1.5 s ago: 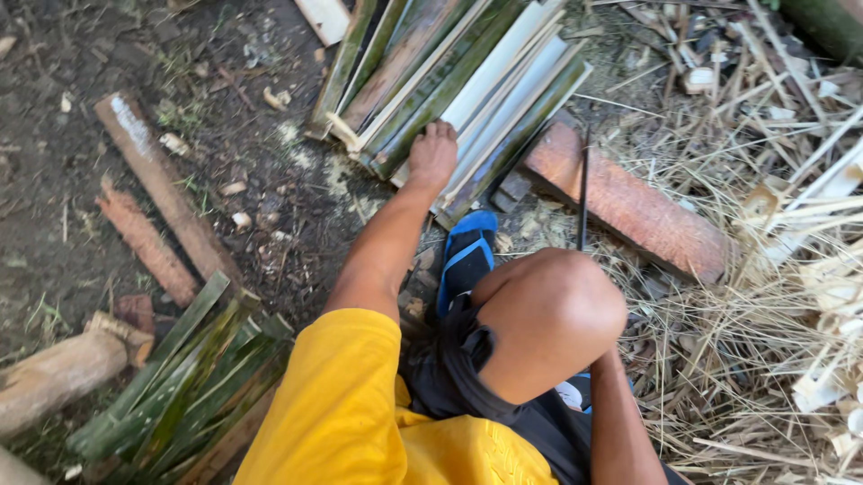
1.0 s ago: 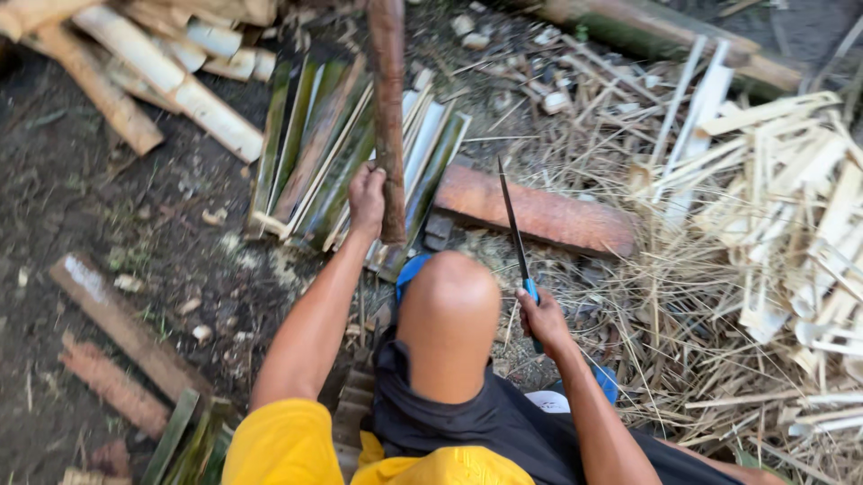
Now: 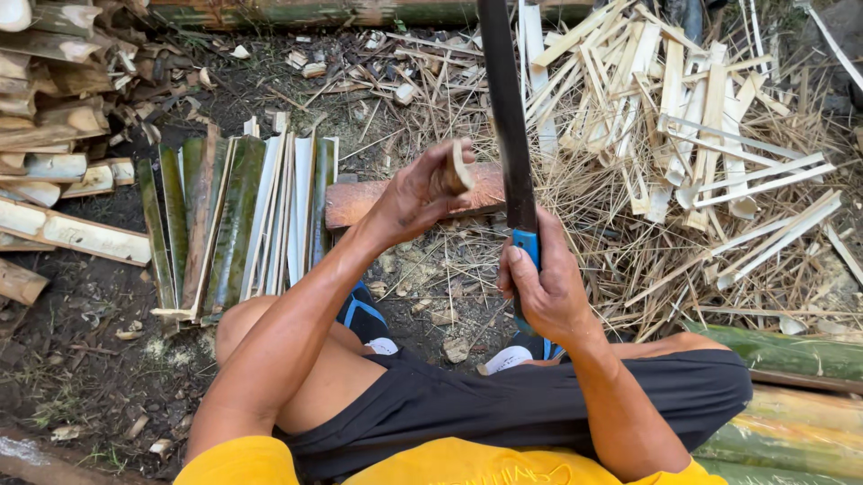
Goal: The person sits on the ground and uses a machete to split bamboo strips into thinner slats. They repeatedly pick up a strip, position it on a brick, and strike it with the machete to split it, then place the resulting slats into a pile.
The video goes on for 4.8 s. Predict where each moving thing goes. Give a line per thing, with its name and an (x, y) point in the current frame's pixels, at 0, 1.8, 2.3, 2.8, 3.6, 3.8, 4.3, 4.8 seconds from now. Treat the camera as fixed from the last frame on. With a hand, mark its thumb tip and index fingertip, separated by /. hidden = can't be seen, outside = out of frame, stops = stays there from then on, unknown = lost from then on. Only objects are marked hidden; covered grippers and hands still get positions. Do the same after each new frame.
machete with blue handle: (514, 155) (516, 97) (445, 155) (477, 197) (507, 122) (446, 166) (474, 189) (484, 187)
brown bamboo strip: (452, 175) (485, 162) (461, 163) (495, 190) (457, 168) (469, 167) hidden hidden
pale forked bamboo offcut: hidden hidden hidden hidden hidden (580, 117) (505, 93) (519, 82)
left hand: (469, 202)/(462, 142) (458, 183)/(432, 107) (411, 38)/(404, 51) (453, 122)/(452, 93) (512, 101)/(516, 55) (511, 130)/(522, 97) (453, 80)/(436, 31) (463, 58)/(425, 7)
right hand: (514, 247)/(518, 204) (542, 210)/(554, 196) (491, 202)/(505, 199) (503, 227)/(518, 225) (500, 213)/(509, 199) (466, 236)/(474, 232) (472, 209)/(486, 200) (479, 203)/(487, 193)

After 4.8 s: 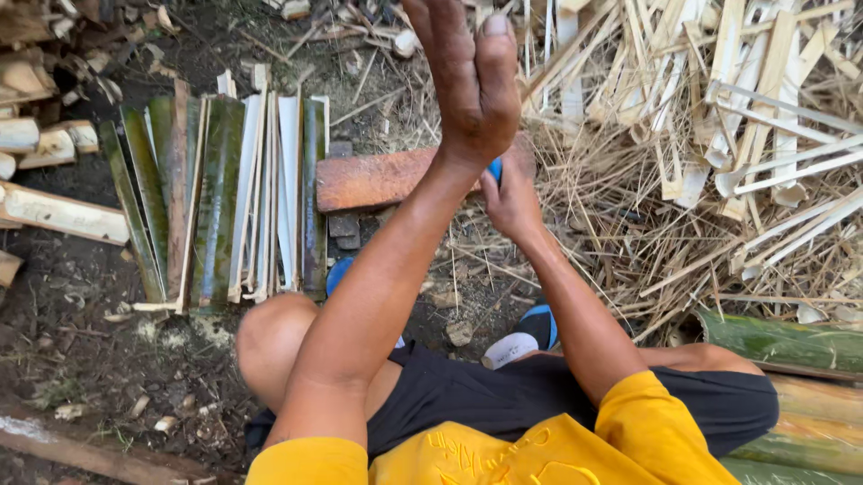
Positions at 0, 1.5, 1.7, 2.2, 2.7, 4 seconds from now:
machete with blue handle: (494, 162) (489, 204) (489, 204) (489, 204) (487, 203) (443, 144)
brown bamboo strip: hidden (432, 117) (445, 120) (455, 122) (421, 103) (415, 144)
pale forked bamboo offcut: (560, 57) (709, 147) (721, 150) (837, 262) stops
left hand: (489, 20)/outside (367, 57)/(392, 28) (380, 52)/(405, 32) (439, 53)/(428, 44) (366, 32)/(356, 15) (410, 112)/(399, 105)
right hand: (487, 178)/(495, 165) (635, 197)/(615, 185) (645, 173)/(632, 168) (810, 257)/(755, 236) (476, 247)/(498, 235) (462, 241)/(469, 229)

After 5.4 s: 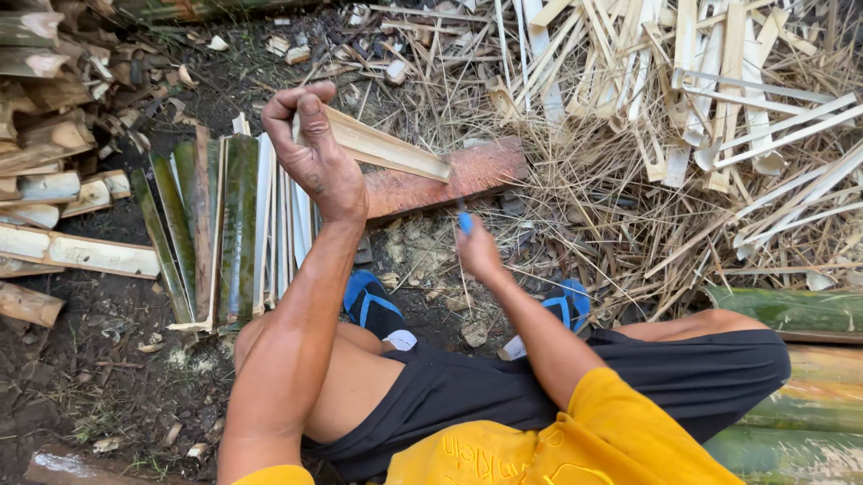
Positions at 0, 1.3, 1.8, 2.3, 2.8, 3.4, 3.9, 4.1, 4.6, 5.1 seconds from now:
machete with blue handle: (456, 195) (424, 117) (470, 173) (475, 208) (475, 208) (409, 156) (410, 157) (472, 183) (423, 149) (454, 169)
brown bamboo strip: (375, 145) (405, 123) (369, 119) (407, 89) (388, 94) (375, 139) (382, 141) (380, 140) (400, 133) (376, 124)
left hand: (313, 96)/(314, 95) (382, 71)/(363, 73) (356, 93)/(295, 75) (356, 64)/(362, 44) (420, 96)/(406, 95) (301, 81)/(336, 81) (310, 69)/(345, 98) (300, 64)/(332, 87) (402, 88)/(372, 71) (354, 65)/(319, 65)
right hand: (460, 229)/(467, 218) (436, 212)/(446, 203) (473, 224)/(482, 225) (480, 239)/(487, 245) (480, 244)/(488, 251) (444, 231)/(450, 228) (459, 236)/(467, 229) (486, 226)/(495, 222) (460, 228)/(472, 230) (474, 226)/(484, 220)

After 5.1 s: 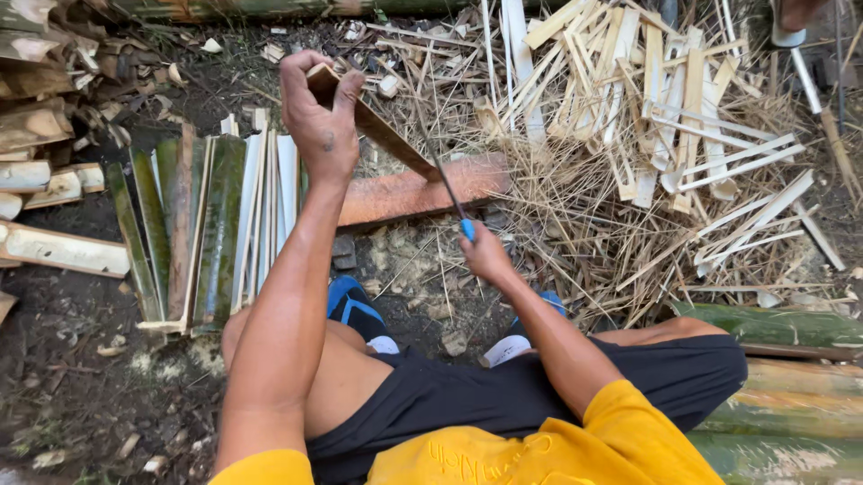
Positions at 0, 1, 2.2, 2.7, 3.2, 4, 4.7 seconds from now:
machete with blue handle: (445, 178) (416, 211) (408, 199) (425, 236) (468, 196) (482, 147) (483, 145)
olive-green bamboo strip: hidden hidden hidden (274, 191) (319, 100) (451, 185) (467, 191)
right hand: (459, 236)/(468, 231) (434, 251)/(443, 254) (445, 266)/(444, 260) (441, 274)/(449, 279) (473, 251)/(475, 256) (490, 249)/(494, 207) (498, 254)/(508, 213)

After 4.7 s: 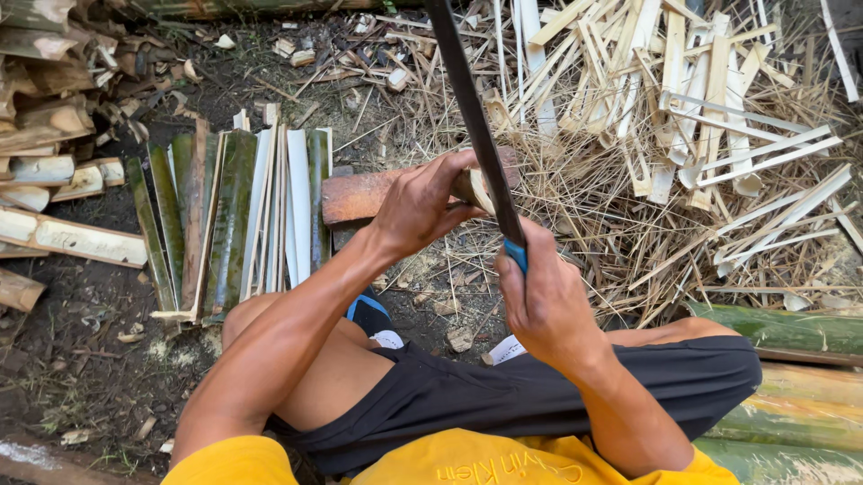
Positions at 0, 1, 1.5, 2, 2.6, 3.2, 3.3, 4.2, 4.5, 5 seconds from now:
machete with blue handle: (485, 141) (464, 108) (511, 14) (438, 76) (452, 168) (489, 107) (487, 96) (466, 159) (462, 128) (459, 199)
olive-green bamboo strip: (472, 189) (488, 166) (489, 113) (479, 132) (434, 126) hidden hidden hidden hidden (430, 118)
pale forked bamboo offcut: hidden hidden hidden hidden (468, 121) (528, 72) (528, 71) (513, 89) (507, 97) (579, 114)
left hand: (480, 214)/(479, 160) (475, 189)/(467, 125) unknown
right hand: (501, 255)/(511, 213) (516, 219)/(531, 185) (575, 173)/(588, 140) (526, 185)/(545, 180) (451, 210)/(466, 208) (498, 175)/(509, 163) (481, 175)/(500, 149) (468, 196)/(475, 187) (474, 190)/(479, 184) (466, 257)/(479, 252)

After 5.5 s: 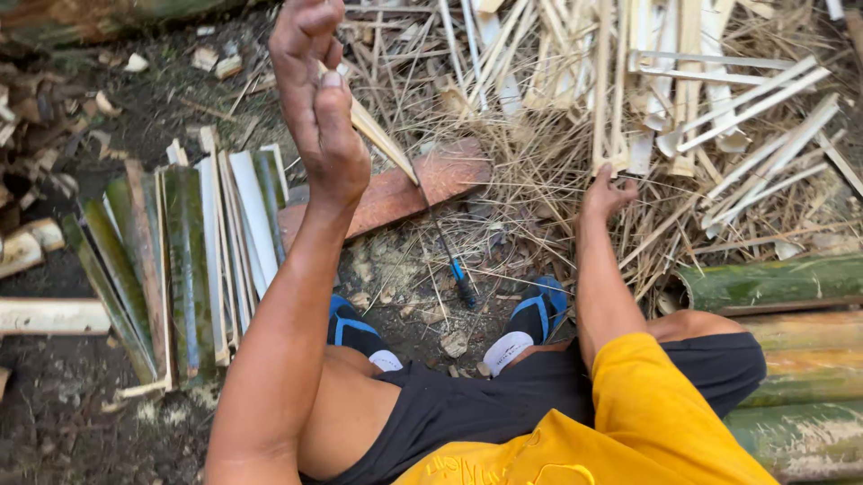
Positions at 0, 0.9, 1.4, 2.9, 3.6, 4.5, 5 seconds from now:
machete with blue handle: (438, 229) (438, 229) (438, 229) (413, 181) (412, 190) (404, 171) (346, 152)
olive-green bamboo strip: (375, 132) (426, 146) (372, 133) (330, 191) (305, 178) (331, 170) (318, 164)
pale forked bamboo offcut: (611, 88) (717, 111) (755, 208) stops
left hand: (334, 88)/(327, 27) (450, 97)/(417, 97) (321, 79)/(305, 34) (315, 160)/(304, 151) (231, 133)/(229, 123) (317, 124)/(298, 113) (291, 117)/(271, 115)
right hand: (612, 159)/(630, 170) (715, 196)/(715, 190) (526, 226)/(523, 228) (440, 238)/(448, 250) (427, 230)/(437, 235) (438, 223)/(447, 243) (389, 231)/(398, 239)

